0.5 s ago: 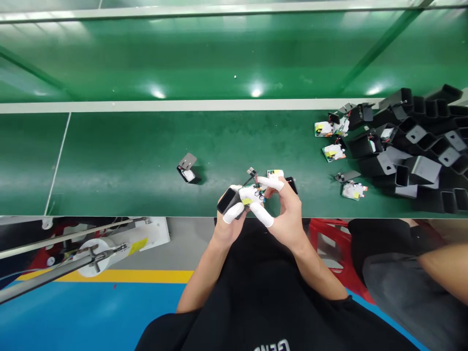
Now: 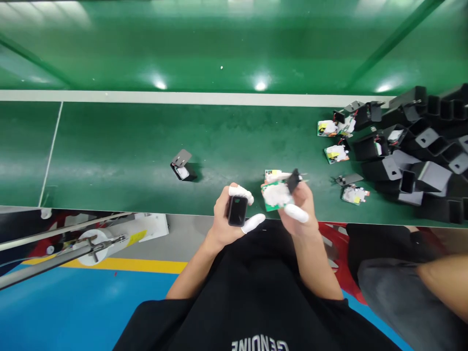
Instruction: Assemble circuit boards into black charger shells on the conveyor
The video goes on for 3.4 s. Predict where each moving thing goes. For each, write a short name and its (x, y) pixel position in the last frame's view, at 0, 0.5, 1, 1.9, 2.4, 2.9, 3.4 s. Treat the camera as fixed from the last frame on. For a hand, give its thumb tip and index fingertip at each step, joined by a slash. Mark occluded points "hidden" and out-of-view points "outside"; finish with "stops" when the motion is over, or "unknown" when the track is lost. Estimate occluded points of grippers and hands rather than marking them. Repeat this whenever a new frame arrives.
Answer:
black charger shell: (237, 210) (232, 209) (244, 221) (240, 214) (237, 223) (239, 215) (242, 207)
circuit board with black plug cap: (278, 195) (269, 205) (267, 237) (250, 224) (238, 218) (235, 217) (241, 207)
left hand: (263, 215)/(247, 200) (253, 221)/(241, 196) (255, 241)/(247, 202) (255, 234)/(249, 202) (248, 237)/(246, 204) unknown
right hand: (283, 206)/(280, 179) (277, 218)/(270, 186) (261, 272)/(268, 217) (242, 238)/(246, 207) (234, 229)/(236, 202) (226, 228)/(231, 200) (258, 235)/(255, 213)

